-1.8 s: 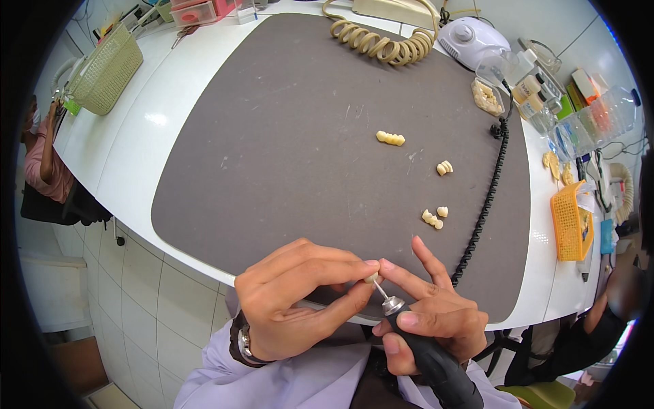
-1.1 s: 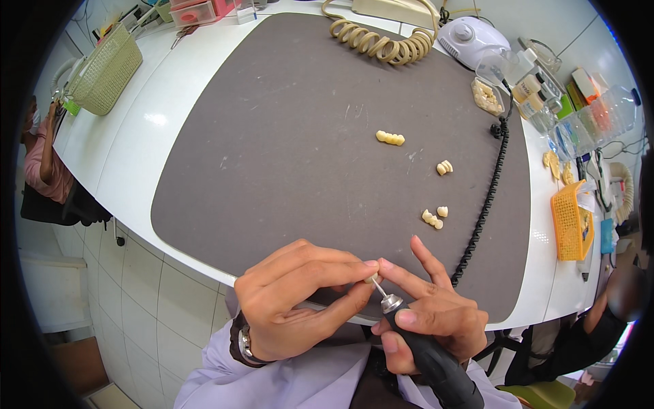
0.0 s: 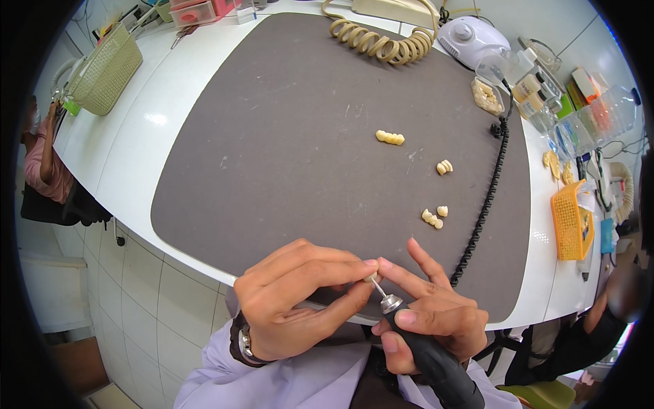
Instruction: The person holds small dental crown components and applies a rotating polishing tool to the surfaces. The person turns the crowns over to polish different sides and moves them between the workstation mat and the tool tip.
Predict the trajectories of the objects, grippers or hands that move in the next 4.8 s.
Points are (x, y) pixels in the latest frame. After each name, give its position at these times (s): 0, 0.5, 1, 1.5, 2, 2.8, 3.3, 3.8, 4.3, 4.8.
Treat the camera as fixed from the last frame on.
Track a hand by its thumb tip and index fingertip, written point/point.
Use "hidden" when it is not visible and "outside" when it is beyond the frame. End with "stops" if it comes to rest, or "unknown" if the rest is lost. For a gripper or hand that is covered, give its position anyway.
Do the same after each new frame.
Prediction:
right hand: (377, 328)/(397, 313) (377, 331)/(398, 313) (376, 330)/(397, 314) (377, 331)/(398, 316) (376, 329)/(397, 314) (375, 328)/(395, 316) (374, 327)/(394, 314) (383, 338)/(412, 317) (380, 334)/(403, 315) (383, 336)/(418, 313)

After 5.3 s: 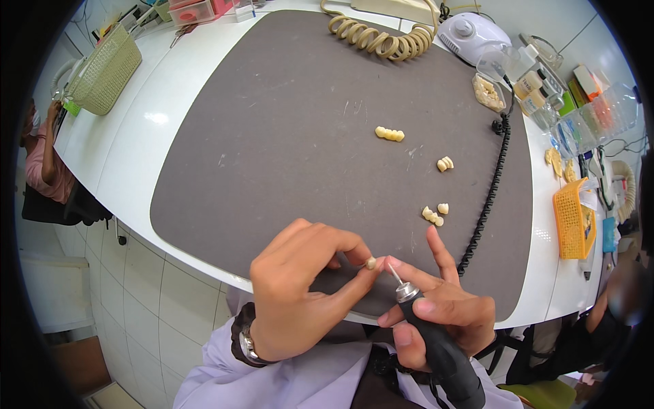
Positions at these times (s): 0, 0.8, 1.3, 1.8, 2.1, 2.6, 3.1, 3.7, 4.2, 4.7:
single ivory dental crown: (371, 264) (377, 240) (377, 240) (371, 240) (370, 271) (356, 263) (408, 255) (413, 278) (415, 279) (417, 282)
black rotary polishing handpiece: (440, 346) (469, 344) (476, 345) (474, 340) (469, 340) (466, 355) (477, 359) (461, 363) stops
left hand: (364, 264)/(358, 257) (313, 218)/(337, 250) (352, 244)/(340, 216) (364, 250)/(366, 229) (365, 276)/(364, 256) (322, 250)/(363, 244) (379, 259)/(402, 227) (386, 286)/(403, 256) (393, 285)/(407, 259) (392, 285)/(409, 261)
right hand: (388, 328)/(427, 303) (436, 329)/(470, 295) (430, 333)/(480, 301) (430, 324)/(474, 291) (429, 318)/(467, 291) (418, 328)/(461, 309) (417, 340)/(474, 322) (404, 344)/(447, 332) (409, 337)/(451, 314) (410, 338)/(454, 313)

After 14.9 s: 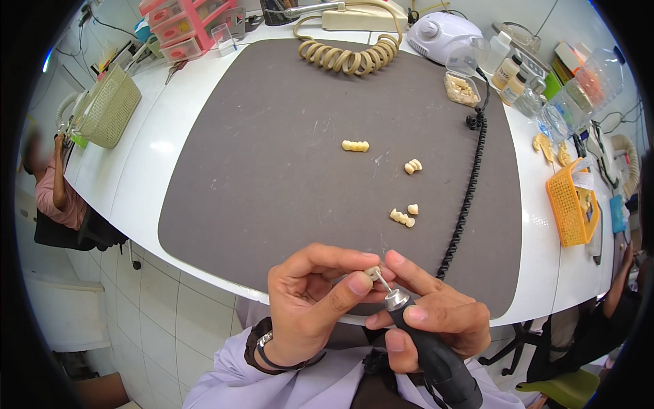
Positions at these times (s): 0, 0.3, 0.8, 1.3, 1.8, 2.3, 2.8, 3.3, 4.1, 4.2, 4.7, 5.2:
single ivory dental crown: (373, 273) (372, 273) (372, 271) (373, 271) (373, 271) (374, 273) (388, 285) (360, 257) (304, 249) (303, 253) (339, 277) (365, 285)
black rotary polishing handpiece: (432, 352) (433, 351) (432, 351) (432, 351) (432, 350) (435, 351) (482, 343) (481, 339) (479, 332) (481, 330) (444, 320) (435, 329)
left hand: (363, 278)/(359, 256) (361, 279)/(364, 257) (358, 279)/(367, 256) (358, 279)/(367, 256) (358, 279)/(367, 256) (360, 279)/(368, 256) (386, 294)/(374, 268) (354, 265)/(354, 250) (295, 271)/(294, 240) (295, 270)/(295, 244) (331, 281)/(325, 260) (356, 287)/(352, 279)
right hand: (379, 333)/(414, 306) (380, 330)/(415, 305) (379, 332)/(414, 304) (377, 324)/(411, 302) (381, 331)/(414, 305) (381, 333)/(417, 307) (473, 337)/(500, 294) (458, 335)/(495, 294) (485, 330)/(508, 292) (485, 328)/(507, 291) (404, 314)/(443, 276) (400, 323)/(421, 297)

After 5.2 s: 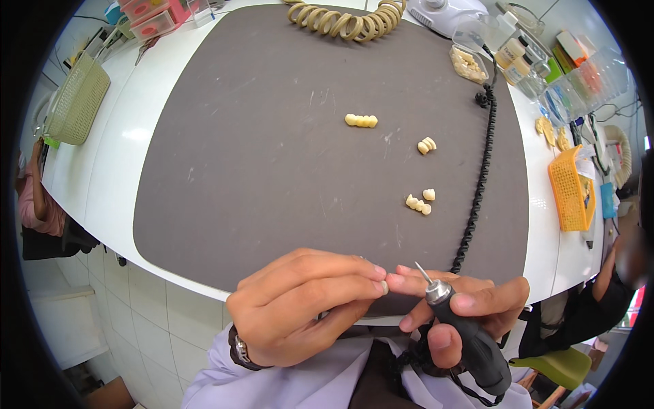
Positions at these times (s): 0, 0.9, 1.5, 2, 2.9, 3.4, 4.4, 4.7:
black rotary polishing handpiece: (471, 336) (460, 343) (458, 340) (462, 338) (438, 353) (431, 354) stops
left hand: (371, 287)/(372, 285) (365, 286)/(366, 281) (375, 295)/(367, 282) (368, 283)/(368, 264) (369, 288)/(356, 288) (365, 288)/(352, 289) stops
right hand: (432, 332)/(456, 303) (410, 335)/(458, 300) (410, 328)/(441, 294) (416, 325)/(455, 288) (384, 332)/(413, 314) (378, 334)/(387, 319) stops

